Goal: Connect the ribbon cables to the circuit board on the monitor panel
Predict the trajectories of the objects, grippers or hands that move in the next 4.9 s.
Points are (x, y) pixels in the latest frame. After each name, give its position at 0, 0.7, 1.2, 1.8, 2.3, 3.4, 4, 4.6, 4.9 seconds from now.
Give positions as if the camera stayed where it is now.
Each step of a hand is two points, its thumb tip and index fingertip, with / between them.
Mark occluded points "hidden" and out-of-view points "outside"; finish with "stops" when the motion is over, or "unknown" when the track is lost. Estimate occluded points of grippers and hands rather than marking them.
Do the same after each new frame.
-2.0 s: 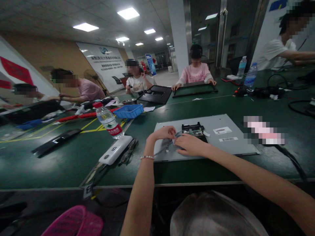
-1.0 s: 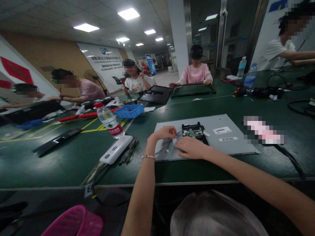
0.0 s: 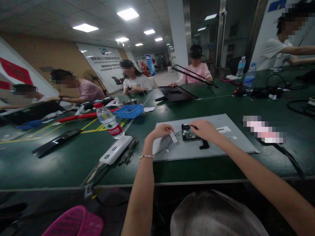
long white tape strip: (173, 137) (168, 132) (165, 129) stops
left hand: (171, 133)/(173, 132) (178, 125)/(180, 122) (183, 129)/(182, 125) (184, 130)/(183, 127) (183, 130)/(183, 127) (190, 138)/(185, 121) stops
right hand: (192, 128)/(190, 126) (207, 134)/(203, 130) (211, 124)/(209, 123) (189, 124)/(187, 125) (207, 122)/(205, 122) (192, 120)/(192, 121) (189, 125)/(187, 124) (209, 128)/(210, 127) (211, 131)/(211, 131)

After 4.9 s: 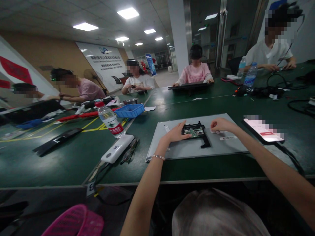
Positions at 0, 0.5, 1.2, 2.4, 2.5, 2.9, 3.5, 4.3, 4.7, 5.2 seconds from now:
long white tape strip: (167, 128) (167, 128) (167, 128) (167, 128) (167, 128) (169, 131) (171, 133) (168, 130) stops
short white tape strip: (213, 130) (206, 132) (207, 132) (207, 132) (207, 132) (208, 133) (208, 133) (214, 128) stops
left hand: (191, 136)/(187, 120) (191, 136)/(187, 120) (191, 136)/(187, 121) (191, 136)/(187, 121) (191, 136)/(187, 121) (177, 123)/(177, 117) (168, 128)/(169, 126) (181, 123)/(180, 117) (189, 131)/(184, 121) (189, 131)/(186, 123)
right hand: (212, 130)/(212, 130) (206, 131)/(205, 131) (207, 130)/(203, 128) (206, 128)/(204, 127) (207, 128)/(205, 127) (208, 134)/(204, 130) (208, 134)/(205, 130) (215, 127)/(213, 125) (200, 122)/(197, 120) (190, 123)/(188, 124)

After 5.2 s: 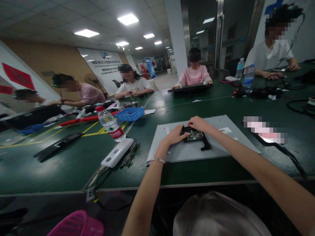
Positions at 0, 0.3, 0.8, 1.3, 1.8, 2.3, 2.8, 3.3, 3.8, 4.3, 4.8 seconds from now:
short white tape strip: (214, 132) (214, 132) (214, 132) (214, 132) (214, 132) (214, 132) (214, 132) (211, 132) (207, 135) stops
left hand: (189, 134)/(186, 125) (189, 134)/(186, 125) (189, 135)/(185, 124) (190, 140)/(185, 125) (190, 140)/(187, 125) (191, 140)/(187, 126) (191, 140)/(186, 125) (191, 140)/(186, 125) (191, 140)/(185, 124) (190, 140)/(186, 124) (177, 125)/(175, 118)
right hand: (190, 125)/(188, 126) (202, 121)/(200, 122) (205, 125)/(203, 124) (199, 121)/(198, 121) (188, 127)/(189, 128) (188, 128)/(187, 128) (212, 126)/(211, 123) (212, 131)/(210, 131) (207, 133)/(205, 133) (205, 135)/(204, 134) (206, 132)/(204, 131)

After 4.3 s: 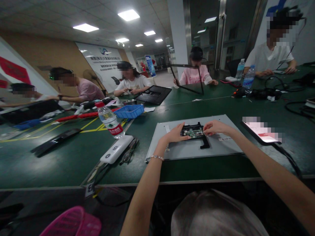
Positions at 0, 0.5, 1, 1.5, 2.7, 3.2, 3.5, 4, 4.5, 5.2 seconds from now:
long white tape strip: (167, 128) (168, 131) (169, 133) (172, 131) (175, 140) (175, 140) (175, 140) (175, 140) (174, 138) (168, 133)
left hand: (190, 138)/(185, 123) (176, 123)/(175, 116) (166, 130)/(169, 128) (170, 128)/(171, 128) (175, 140)/(175, 135) (176, 138)/(175, 135) (175, 137)/(174, 134) (172, 135)/(173, 135) (171, 134)/(174, 132) (165, 128)/(169, 126)
right hand: (204, 133)/(204, 132) (205, 130)/(203, 129) (203, 129)/(202, 130) (199, 127)/(197, 127) (178, 153)/(176, 147) (178, 155)/(178, 149) (178, 154)/(178, 150) (179, 152)/(178, 150) (179, 150)/(176, 147) (206, 132)/(205, 132)

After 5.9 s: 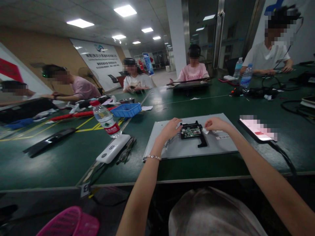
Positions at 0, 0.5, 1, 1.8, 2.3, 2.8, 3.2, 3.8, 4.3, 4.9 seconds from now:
left hand: (182, 126)/(183, 122) (186, 131)/(183, 123) (186, 131)/(183, 124) (187, 139)/(183, 121) stops
right hand: (207, 130)/(205, 129) (190, 123)/(189, 121) (192, 119)/(190, 120) (204, 121)/(204, 123) (191, 120)/(191, 121) (185, 124)/(186, 125) (193, 122)/(191, 121) (207, 132)/(204, 130) (205, 129)/(202, 129) (203, 129)/(201, 130)

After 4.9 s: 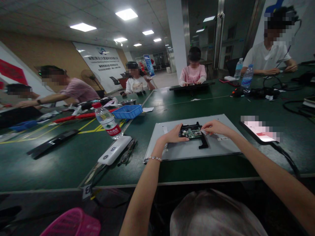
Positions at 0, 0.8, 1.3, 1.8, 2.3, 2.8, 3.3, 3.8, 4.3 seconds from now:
long white tape strip: (165, 129) (165, 129) (165, 129) (167, 133) (171, 135) (173, 137) stops
left hand: (188, 141)/(184, 123) (188, 141)/(183, 123) (187, 136)/(183, 122) (167, 129)/(167, 126) (167, 126)/(168, 126) (172, 131)/(173, 129) (172, 140)/(175, 136) (174, 139)/(175, 135) (173, 137)/(175, 135)
right hand: (205, 131)/(202, 131) (206, 132)/(204, 133) (205, 133)/(202, 131) (205, 127)/(202, 127) (202, 127)/(200, 126) (199, 127)/(194, 125) (178, 145)/(176, 145) (176, 149)/(176, 148) (175, 148)/(175, 146)

